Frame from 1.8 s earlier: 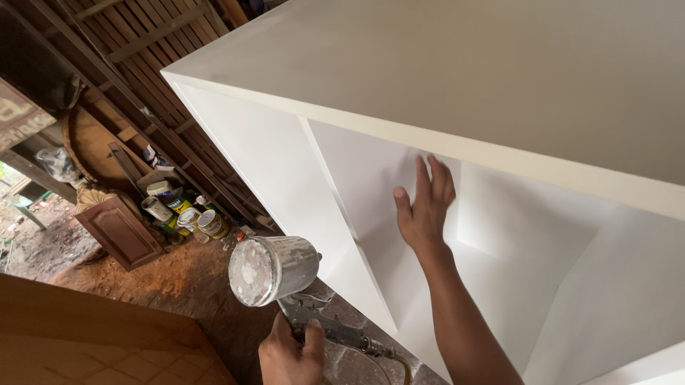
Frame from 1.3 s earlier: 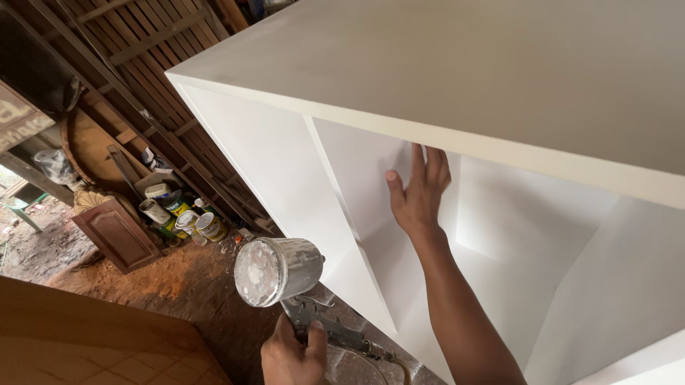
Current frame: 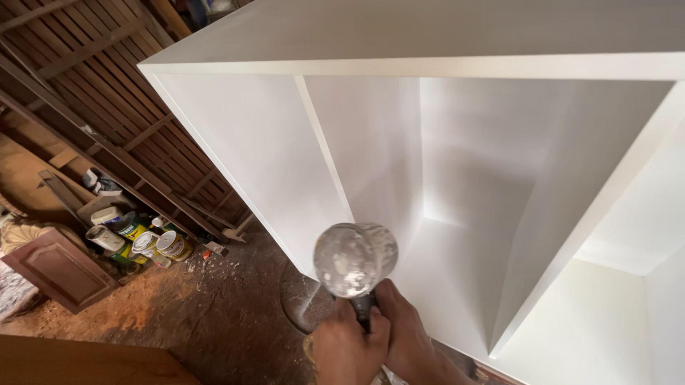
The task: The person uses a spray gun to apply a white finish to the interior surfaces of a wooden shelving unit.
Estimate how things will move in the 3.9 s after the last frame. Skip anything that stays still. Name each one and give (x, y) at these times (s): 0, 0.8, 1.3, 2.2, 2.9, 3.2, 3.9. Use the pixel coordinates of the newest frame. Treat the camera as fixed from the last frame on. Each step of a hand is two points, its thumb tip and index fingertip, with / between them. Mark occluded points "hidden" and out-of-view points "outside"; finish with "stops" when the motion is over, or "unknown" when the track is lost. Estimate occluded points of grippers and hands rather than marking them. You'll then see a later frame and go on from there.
metal spray gun with paint cup: (356, 276) (461, 183) (482, 131) (484, 142) (466, 215) (489, 172) (454, 249)
yellowish air hose: hidden (404, 380) (407, 323) (419, 339) (424, 377) (432, 375) outside
left hand: (376, 310)/(352, 295) (345, 358)/(339, 352) (353, 332)/(347, 326) (366, 337)/(361, 329) (386, 357)/(382, 344) (377, 358)/(373, 349) (392, 380)/(384, 365)
right hand: (364, 310)/(364, 285) (478, 234)/(445, 228) (481, 146)/(458, 165) (488, 167)/(464, 187) (500, 266)/(461, 255) (488, 213)/(467, 217) (456, 276)/(456, 293)

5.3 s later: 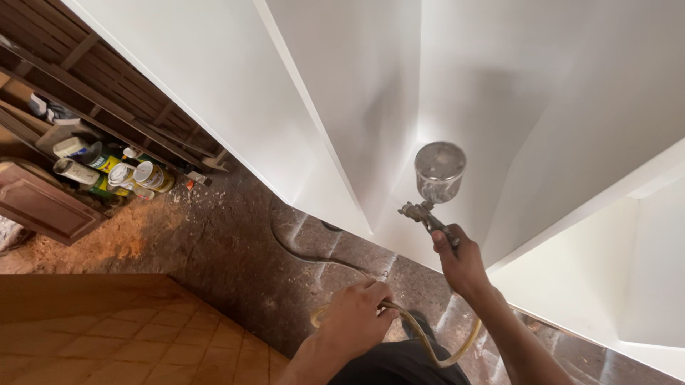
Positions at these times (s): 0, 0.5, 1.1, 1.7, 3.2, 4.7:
metal spray gun with paint cup: (432, 199) (419, 213) (406, 223) (375, 262) (413, 228) (428, 186)
yellowish air hose: (426, 342) (426, 346) (419, 354) (420, 366) (407, 346) (418, 325)
left hand: (396, 314)/(386, 305) (396, 313)/(386, 312) (386, 318)/(377, 312) (397, 302)/(397, 295) (366, 319)/(363, 314) (382, 313)/(375, 309)
right hand: (435, 230)/(440, 243) (418, 237)/(427, 244) (411, 250)/(419, 260) (397, 311)/(396, 306) (417, 255)/(426, 264) (427, 212)/(435, 223)

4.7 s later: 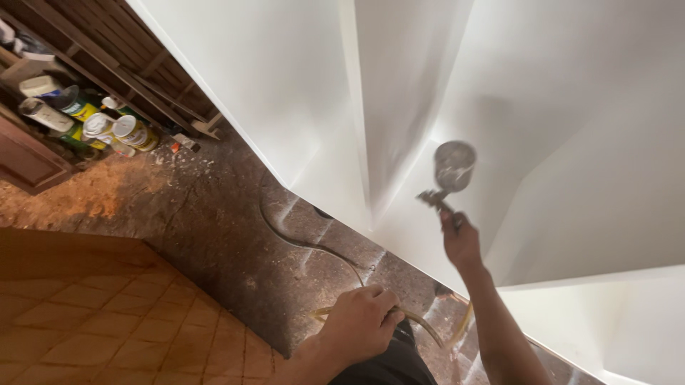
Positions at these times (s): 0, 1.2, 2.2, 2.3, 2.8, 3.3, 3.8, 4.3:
metal spray gun with paint cup: (447, 186) (469, 213) (450, 231) (456, 213) (509, 127) (455, 216) (519, 122) (486, 153)
yellowish air hose: (428, 329) (423, 368) outside (448, 384) (439, 309) (442, 359) (445, 305) (453, 325)
left hand: (401, 318)/(393, 312) (397, 367)/(391, 359) (397, 368)/(390, 363) (402, 368)/(393, 362) (411, 348)/(403, 339) (408, 354)/(403, 344) (414, 336)/(404, 330) (418, 318)/(411, 309)
right hand: (444, 213)/(448, 225) (464, 251)/(462, 255) (454, 264)/(448, 269) (459, 253)/(453, 257) (486, 148)/(479, 161) (462, 257)/(456, 261) (497, 147)/(487, 159) (479, 188)/(470, 196)

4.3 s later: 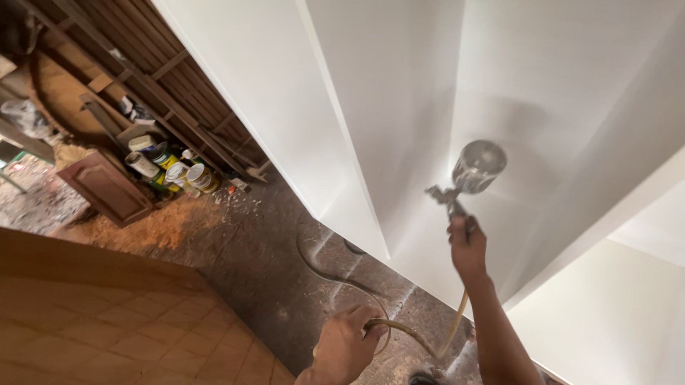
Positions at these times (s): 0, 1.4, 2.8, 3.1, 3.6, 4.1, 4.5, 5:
metal spray gun with paint cup: (462, 186) (447, 229) (405, 255) (395, 258) (442, 217) (497, 130) (519, 88) (469, 170)
yellowish air hose: (422, 342) (429, 347) (447, 355) (432, 359) (412, 363) (425, 334) (431, 275) (432, 323)
left hand: (382, 328)/(378, 320) (397, 327)/(398, 315) (438, 309)/(448, 289) (423, 313)/(422, 290) (388, 300)/(387, 281) (379, 308)/(372, 297) (381, 298)/(379, 291) (379, 282)/(382, 271)
right hand: (456, 217)/(452, 225) (459, 271)/(446, 277) (429, 312)/(419, 295) (418, 313)/(410, 296) (451, 268)/(434, 268) (486, 157)/(473, 174) (497, 103)/(490, 120) (468, 207)/(459, 220)

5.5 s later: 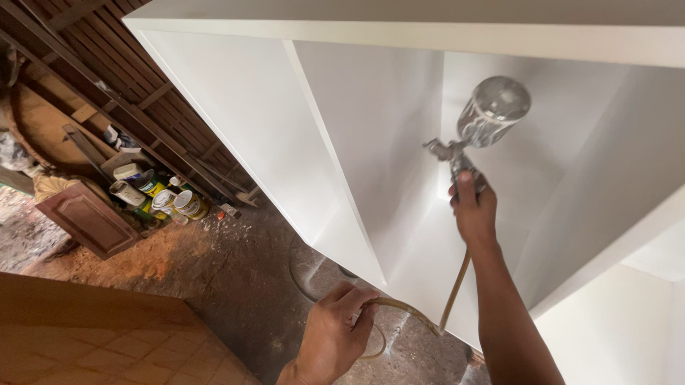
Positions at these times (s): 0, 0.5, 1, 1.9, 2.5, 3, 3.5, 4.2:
metal spray gun with paint cup: (471, 139) (478, 97) (440, 180) (468, 98) (432, 161) (464, 103) (469, 90) (460, 94)
yellowish air hose: (435, 327) (431, 283) (430, 333) (424, 275) (430, 317) (442, 305) (431, 273) (447, 301)
left hand: (373, 307)/(376, 294) (371, 292)/(373, 278) (382, 300)/(383, 289) (371, 288)/(369, 278) (382, 299)/(385, 285) (378, 296)/(378, 284) (370, 289)/(369, 275) (379, 291)/(381, 277)
right hand: (464, 171)/(454, 183) (471, 111)/(462, 131) (447, 226)/(435, 235) (466, 102)/(458, 122) (436, 204)/(426, 216) (464, 129)/(451, 144) (467, 79)/(454, 98) (467, 112)/(447, 133)

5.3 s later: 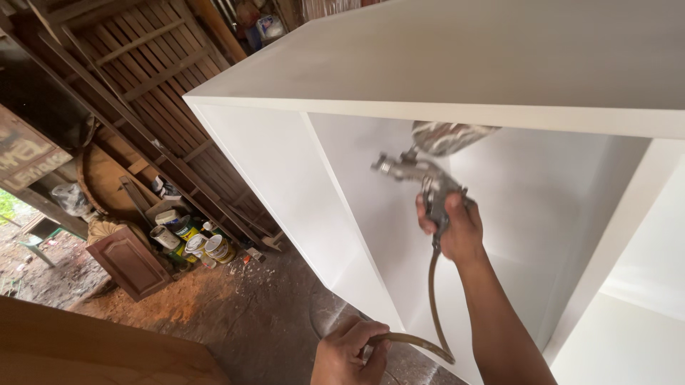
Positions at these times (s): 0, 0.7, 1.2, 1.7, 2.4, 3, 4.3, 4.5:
metal spray gun with paint cup: (428, 163) (489, 158) (500, 155) (496, 229) (497, 164) (487, 136) (481, 214) (487, 152)
yellowish air hose: (445, 355) (428, 331) (427, 322) (440, 355) (424, 330) (424, 316) (430, 363) (428, 341)
left hand: (382, 343)/(383, 329) (363, 340)/(363, 329) (382, 323)/(379, 313) (410, 345)/(406, 340) (380, 336)/(379, 324) (375, 333)/(371, 319) (386, 348)/(388, 344) (374, 342)/(372, 330)
right hand: (459, 195)/(427, 185) (523, 124)/(500, 135) (503, 158)/(482, 179) (486, 235)/(475, 252) (493, 173)/(474, 189) (514, 121)/(481, 139) (477, 220)/(462, 241) (490, 162)/(464, 180)

